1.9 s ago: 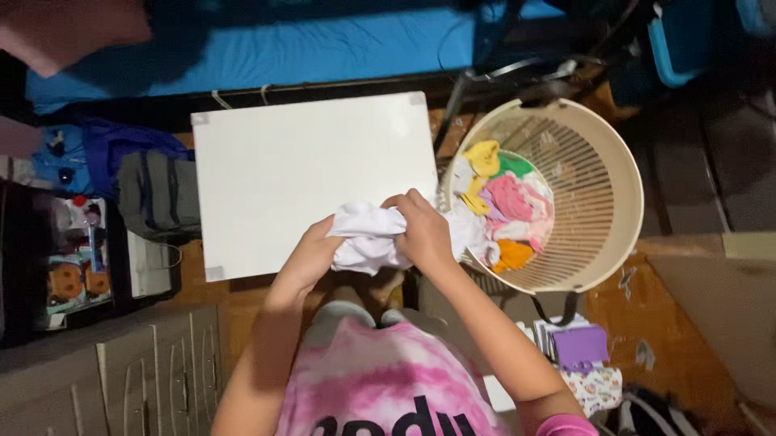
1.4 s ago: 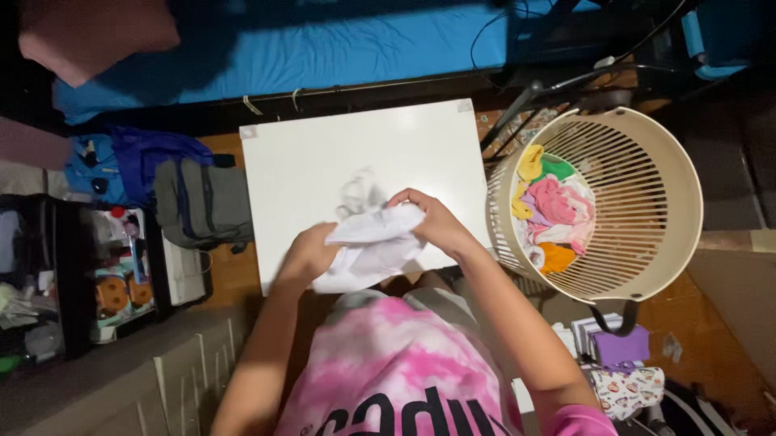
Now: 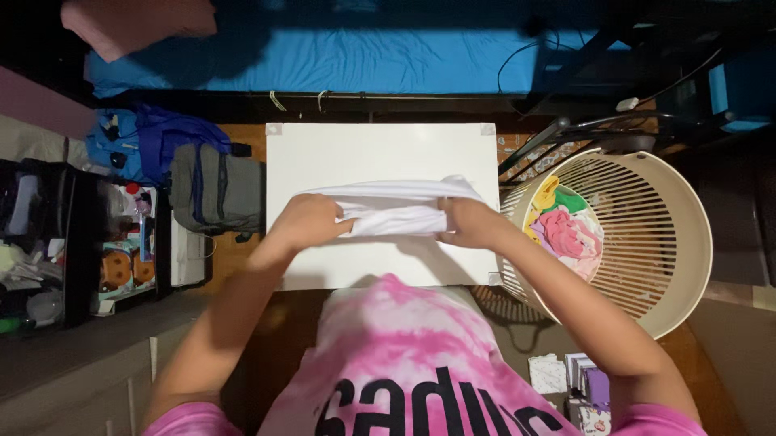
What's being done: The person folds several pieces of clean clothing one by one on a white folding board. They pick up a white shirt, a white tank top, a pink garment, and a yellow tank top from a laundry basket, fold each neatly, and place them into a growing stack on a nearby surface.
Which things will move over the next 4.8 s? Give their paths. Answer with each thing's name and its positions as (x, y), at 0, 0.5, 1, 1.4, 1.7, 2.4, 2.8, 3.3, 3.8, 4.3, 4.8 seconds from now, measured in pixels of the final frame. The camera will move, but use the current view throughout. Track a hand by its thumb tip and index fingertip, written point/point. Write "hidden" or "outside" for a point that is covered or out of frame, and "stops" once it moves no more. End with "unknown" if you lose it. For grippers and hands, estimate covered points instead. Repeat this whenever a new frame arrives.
white tank top: (394, 211) (394, 206) (405, 214) (402, 218) (423, 211) (394, 189) (386, 196) (397, 207) (384, 167) (390, 111) (395, 207)
left hand: (358, 226)/(334, 229) (344, 213)/(336, 202) (335, 229)/(321, 229) (340, 200)/(341, 166) (431, 229)/(422, 196) (329, 155)/(330, 142) (286, 162)/(288, 154) (289, 167)/(287, 160) (276, 117)/(269, 106) (266, 123)/(249, 127) (300, 176)/(302, 160)
right hand: (442, 237)/(443, 211) (468, 219)/(485, 215) (502, 216)/(511, 208) (478, 214)/(477, 192) (428, 220)/(418, 200) (461, 193)/(451, 175) (484, 189)/(481, 179) (475, 222)/(471, 198) (483, 152)/(507, 145) (539, 132)/(530, 117) (529, 167)/(539, 161)

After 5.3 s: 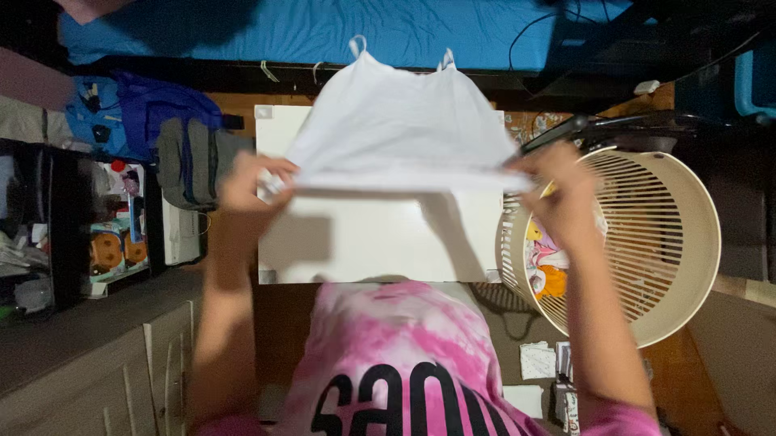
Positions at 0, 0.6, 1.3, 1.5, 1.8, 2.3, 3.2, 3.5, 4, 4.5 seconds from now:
white tank top: (398, 131) (393, 184) (403, 215) (413, 219) (410, 227) (413, 230) (410, 229) (408, 225) (403, 227) (398, 230)
left hand: (286, 188)/(282, 179) (370, 234)/(373, 205) (366, 190)/(358, 173) (374, 184)/(368, 176) (382, 187)/(374, 179) (376, 184)/(368, 172) (397, 196)/(402, 171) (412, 190)/(412, 171) (413, 134)/(417, 148) (427, 168)/(427, 162)
right hand: (520, 194)/(515, 169) (409, 225)/(410, 195) (397, 237)/(394, 210) (393, 235)/(388, 208) (445, 200)/(442, 187) (454, 188)/(463, 184) (465, 183)/(471, 181) (454, 186)/(458, 180) (450, 197)/(452, 191) (457, 192)/(461, 186)

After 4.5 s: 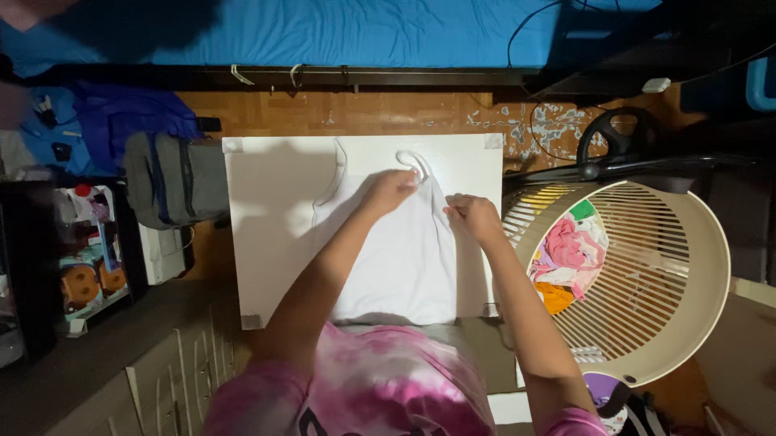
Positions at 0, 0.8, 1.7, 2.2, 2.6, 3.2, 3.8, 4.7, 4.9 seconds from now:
white tank top: (388, 251) (394, 252) (387, 249) (395, 249) (396, 249) (402, 245) (388, 247) (385, 232) (391, 233)
left hand: (416, 186)/(415, 179) (403, 209)/(398, 199) (352, 199)/(350, 188) (340, 200)/(330, 195) (366, 196)/(354, 187) (339, 237)/(331, 238) (327, 249)/(319, 254) (330, 279)/(314, 272) (358, 243)/(358, 221)
right hand: (446, 211)/(451, 204) (447, 208)/(439, 200) (416, 216)/(428, 190) (411, 219)/(421, 193) (417, 218)/(425, 192) (409, 226)/(405, 216) (386, 240)/(389, 209) (367, 246)/(363, 217) (363, 253)/(366, 222)

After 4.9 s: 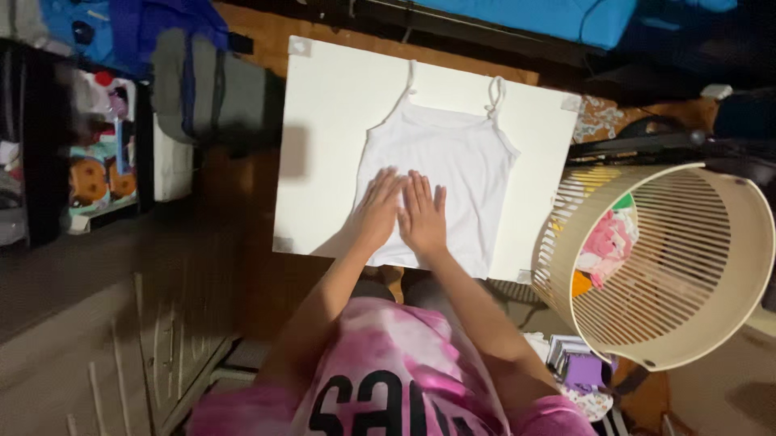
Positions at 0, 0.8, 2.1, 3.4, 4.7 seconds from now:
white tank top: (434, 193) (421, 179) (426, 187) (418, 209) (429, 202)
left hand: (395, 199)/(401, 175) (476, 181)/(487, 174) (430, 206)/(432, 177) (394, 209)/(393, 194) (387, 241)/(386, 226)
right hand: (401, 208)/(410, 177) (473, 256)/(481, 259) (457, 188)/(468, 163) (480, 215)/(489, 216) (481, 249)/(501, 249)

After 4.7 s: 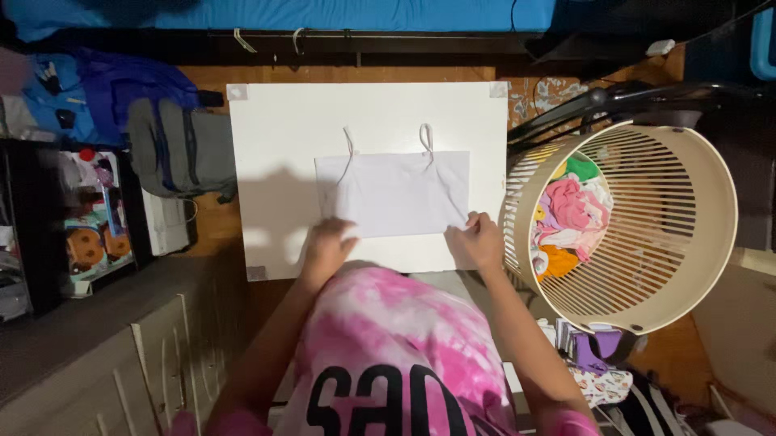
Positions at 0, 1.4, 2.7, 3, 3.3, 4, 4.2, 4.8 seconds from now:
white tank top: (393, 194) (400, 197) (411, 203) (411, 203) (406, 206) (416, 203) (416, 199) (402, 198)
left hand: (356, 240)/(352, 225) (348, 186)/(335, 178) (388, 224)/(387, 194) (410, 229)/(405, 192) (440, 226)/(442, 190) (456, 212)/(455, 181) (416, 182)/(431, 176) (384, 201)/(381, 181)
right hand: (450, 231)/(471, 227) (385, 212)/(395, 178) (422, 216)/(434, 185) (450, 206)/(466, 179) (473, 205)/(492, 190) (463, 201)/(466, 184) (440, 198)/(453, 173) (407, 198)/(412, 179)

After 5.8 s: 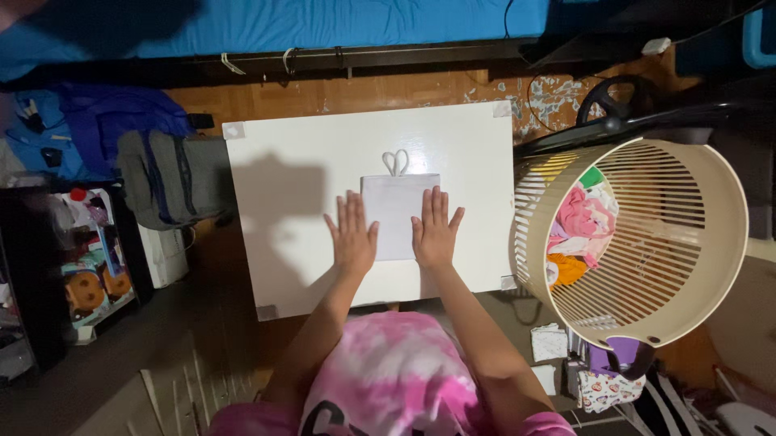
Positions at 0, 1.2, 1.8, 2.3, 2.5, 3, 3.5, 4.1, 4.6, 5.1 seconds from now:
white tank top: (400, 217) (400, 217) (386, 220) (388, 218) (391, 194) (386, 212) (387, 211) (391, 218) (396, 222) (402, 236)
left hand: (379, 222)/(358, 194) (386, 212)/(385, 187) (363, 223)/(347, 218) (363, 211)/(359, 224) (362, 204)/(357, 205) (365, 223)/(352, 223) (360, 212)/(348, 203) (378, 226)/(370, 196) (377, 229)/(369, 216) (396, 246)/(403, 241)
right hand: (414, 217)/(428, 191) (385, 237)/(390, 209) (416, 217)/(427, 207) (420, 213)/(423, 213) (424, 194)/(435, 190) (417, 215)/(426, 210) (418, 206)/(433, 194) (401, 223)/(412, 194) (429, 227)/(444, 212) (410, 253)/(413, 242)

